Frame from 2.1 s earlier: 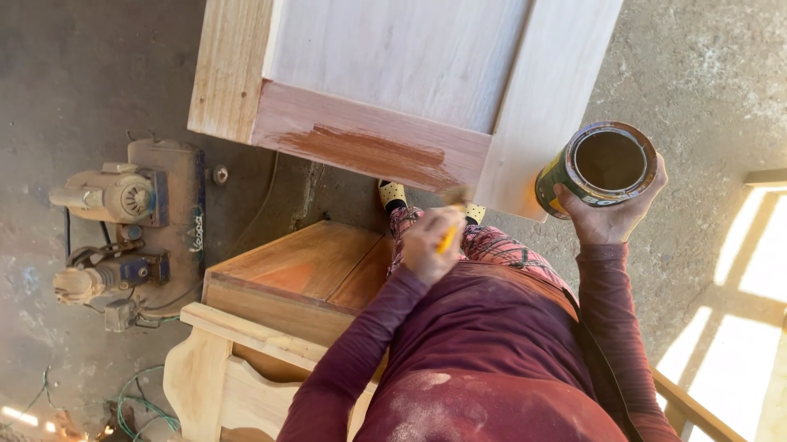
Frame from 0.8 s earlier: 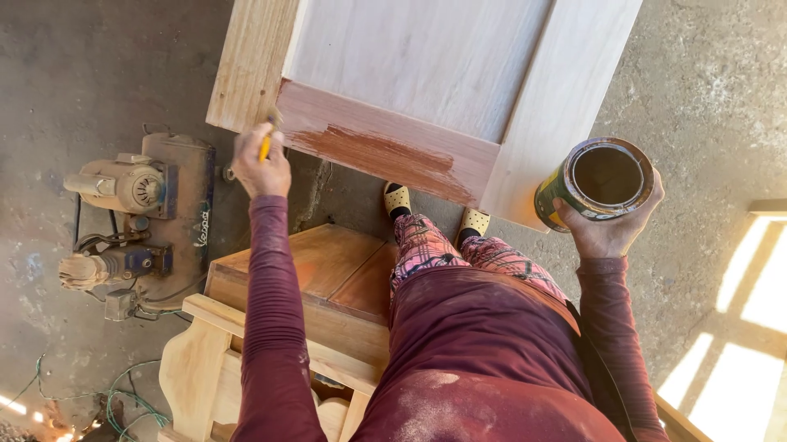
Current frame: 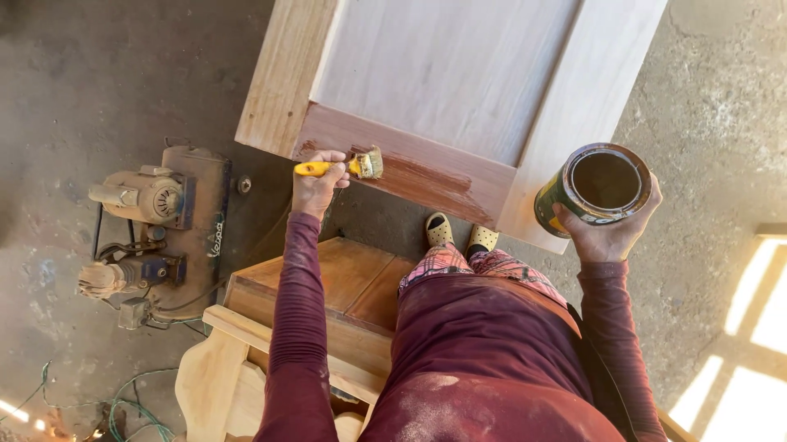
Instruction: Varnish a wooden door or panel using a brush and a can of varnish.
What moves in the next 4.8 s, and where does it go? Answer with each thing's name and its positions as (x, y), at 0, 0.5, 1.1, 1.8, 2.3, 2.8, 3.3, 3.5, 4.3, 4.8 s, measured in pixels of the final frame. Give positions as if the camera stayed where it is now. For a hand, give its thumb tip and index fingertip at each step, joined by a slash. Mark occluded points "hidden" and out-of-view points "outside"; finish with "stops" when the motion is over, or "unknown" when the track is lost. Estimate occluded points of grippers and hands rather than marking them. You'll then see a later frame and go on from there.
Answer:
yellow-handled paintbrush: (341, 167) (341, 143) (406, 158) (368, 126) (377, 139) (282, 124) (282, 144) (361, 188) (405, 196) (275, 124)
open green and yellow varnish can: (594, 190) (592, 190) (588, 188) (587, 187) (580, 184) (565, 179) (555, 176) (557, 179) (558, 172) (601, 193)
left hand: (339, 164)/(339, 155) (340, 140)/(337, 137) (417, 159)/(412, 152) (367, 121)/(366, 123) (379, 147)/(381, 134) (283, 126)/(281, 124) (283, 142)/(277, 142) (369, 196)/(363, 191) (402, 205)/(398, 193) (284, 129)/(279, 122)
right hand: (554, 207)/(639, 175) (552, 206)/(635, 172) (549, 204)/(631, 173) (547, 204)/(628, 170) (543, 203)/(623, 169) (528, 199)/(605, 159) (519, 197)/(593, 155) (520, 195)/(592, 157) (522, 190)/(596, 147) (563, 212)/(642, 171)

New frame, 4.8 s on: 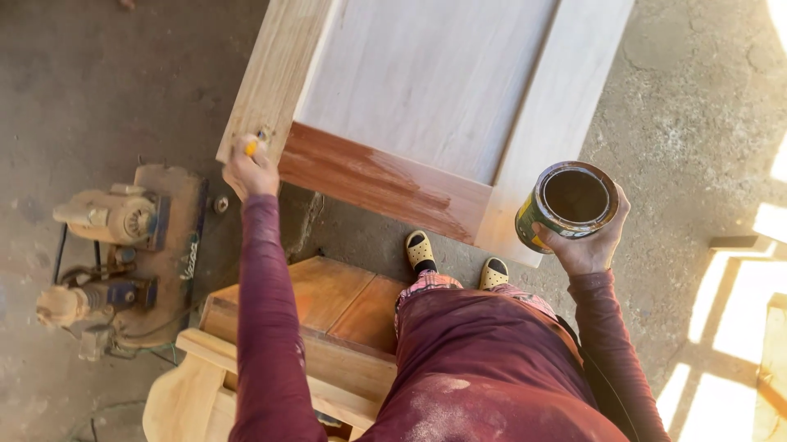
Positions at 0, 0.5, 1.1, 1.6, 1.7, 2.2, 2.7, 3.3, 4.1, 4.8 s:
yellow-handled paintbrush: (256, 144) (279, 158) (293, 169) (229, 152) (223, 159) (216, 171) (199, 147) (203, 149) (268, 165) (490, 214)
open green and yellow varnish can: (568, 206) (562, 214) (553, 207) (539, 199) (541, 197) (536, 197) (537, 197) (537, 200) (548, 207) (580, 211)
left hand: (265, 149)/(260, 142) (274, 155)/(270, 152) (291, 164)/(290, 168) (229, 146)/(225, 148) (223, 154)/(215, 155) (209, 158)/(203, 160) (206, 133)/(203, 132) (202, 143)/(200, 148) (269, 160)/(269, 167) (488, 213)/(488, 204)
right hand: (535, 224)/(603, 185) (528, 234)/(597, 195) (520, 227)/(590, 189) (508, 219)/(577, 178) (509, 217)/(577, 177) (506, 210)/(572, 175) (505, 214)/(566, 174) (504, 216)/(573, 180) (517, 226)/(585, 192) (545, 230)/(617, 193)

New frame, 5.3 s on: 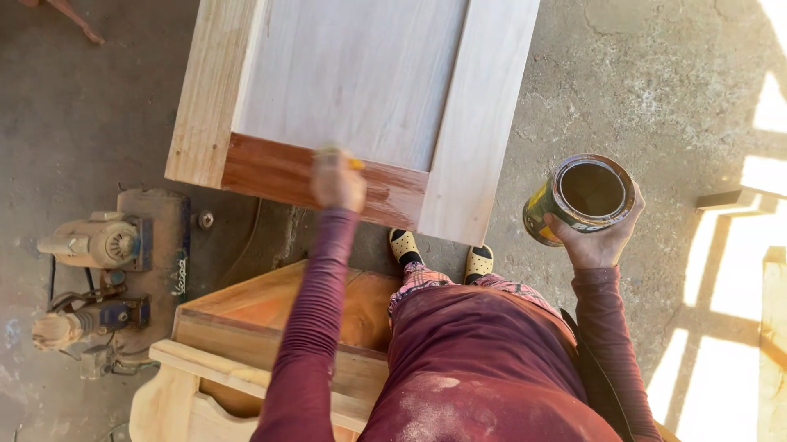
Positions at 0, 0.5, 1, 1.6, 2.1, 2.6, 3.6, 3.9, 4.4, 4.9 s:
yellow-handled paintbrush: (339, 160) (351, 175) (429, 221) (447, 240) (367, 213) (291, 215) (304, 162) (412, 203) (333, 165) (339, 165)
open green and yellow varnish can: (580, 200) (604, 202) (598, 200) (585, 200) (560, 196) (547, 191) (525, 202) (518, 191) (550, 173) (544, 158)
left hand: (341, 147)/(340, 143) (349, 171)/(344, 168) (434, 220)/(430, 217) (455, 246)/(453, 240) (381, 225)/(377, 216) (290, 213)/(287, 210) (307, 164)/(306, 160) (419, 205)/(415, 207) (338, 170)/(340, 163) (341, 165)/(335, 165)
right hand: (546, 218)/(620, 184) (572, 222)/(641, 181) (567, 221)/(634, 176) (554, 219)/(618, 172) (530, 223)/(588, 169) (521, 216)/(577, 159) (498, 225)/(557, 172) (492, 211)/(546, 158) (520, 202)/(577, 140) (517, 189)/(569, 123)

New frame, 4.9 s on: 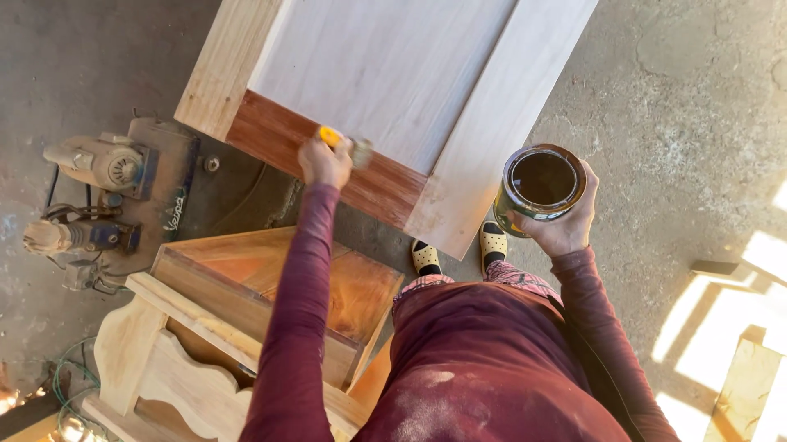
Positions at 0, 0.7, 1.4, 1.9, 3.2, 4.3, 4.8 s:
yellow-handled paintbrush: (344, 144) (325, 147) (328, 173) (245, 112) (490, 181) (526, 151) (521, 137)
open green and yellow varnish can: (540, 189) (536, 180) (506, 174) (531, 202) (497, 181) (525, 164) (534, 160)
left hand: (346, 144)/(340, 142) (321, 143)/(316, 139) (327, 168)/(325, 166) (247, 114)/(251, 114) (496, 189)/(493, 175) (542, 143)/(533, 144) (529, 119)/(523, 117)
right hand: (506, 212)/(573, 162) (503, 210)/(559, 150) (477, 205)/(530, 143) (496, 224)/(533, 177) (481, 215)/(518, 141) (515, 200)/(545, 125) (524, 197)/(556, 118)

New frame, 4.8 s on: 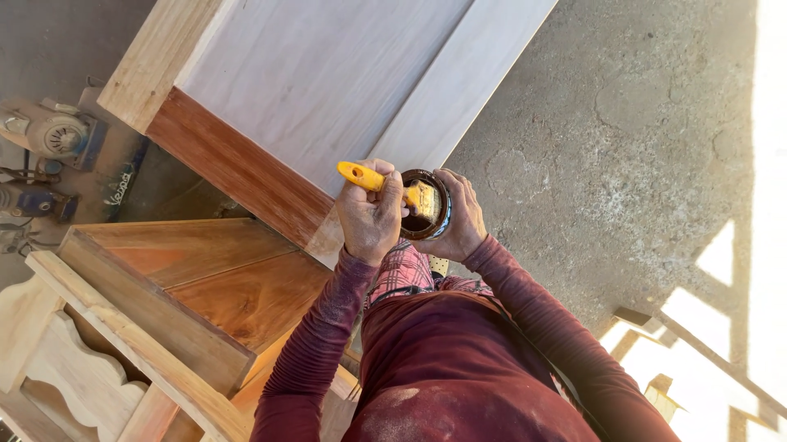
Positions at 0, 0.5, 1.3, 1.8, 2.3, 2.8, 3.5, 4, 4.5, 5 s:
yellow-handled paintbrush: (390, 188) (392, 125) (362, 24) (376, 13) (391, 20) (407, 56) (410, 127) (455, 42) (387, 162) (452, 102)
open green and yellow varnish can: (418, 206) (429, 155) (424, 51) outside outside outside outside (464, 46) (464, 42) outside
left hand: (397, 173)/(394, 169) (394, 105)/(392, 105) (356, 7)/(355, 12) (369, 1)/(365, 6) (385, 13)/(376, 17) (394, 52)/(386, 57) (406, 127)/(397, 130) (464, 33)/(458, 29) (385, 159)/(375, 165) (461, 98)/(456, 99)
right hand: (409, 239)/(439, 171) (420, 188)/(445, 117) (424, 88)/(429, 9) (422, 38)/outside (445, 17)/outside (455, 15)/outside outside (481, 88)/(446, 11) (476, 84)/(449, 11) (484, 20)/outside

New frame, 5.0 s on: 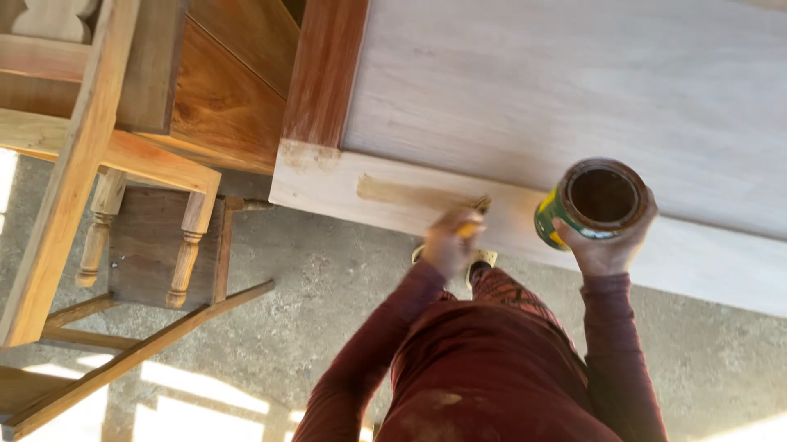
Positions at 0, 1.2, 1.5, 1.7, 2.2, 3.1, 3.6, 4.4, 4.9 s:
yellow-handled paintbrush: (473, 219) (389, 188) (275, 152) (388, 199) (288, 189) (437, 246) (348, 212) (402, 232) (350, 213)
open green and yellow varnish can: (593, 204) (632, 223) (631, 231) (625, 229) (623, 236) (624, 241) (670, 266) (740, 280) (675, 280)
left hand: (480, 226)/(477, 222) (402, 188)/(403, 181) (275, 151)/(274, 150) (395, 215)/(394, 206) (290, 196)/(292, 193) (449, 257)/(445, 248) (352, 210)/(349, 211) (406, 243)/(404, 240) (354, 208)/(349, 199)
right hand: (553, 220)/(635, 185) (598, 232)/(677, 214) (595, 241)/(674, 221) (590, 241)/(668, 219) (586, 247)/(668, 227) (586, 255)/(669, 233) (634, 274)/(721, 258) (704, 294)/outside (639, 291)/(722, 273)

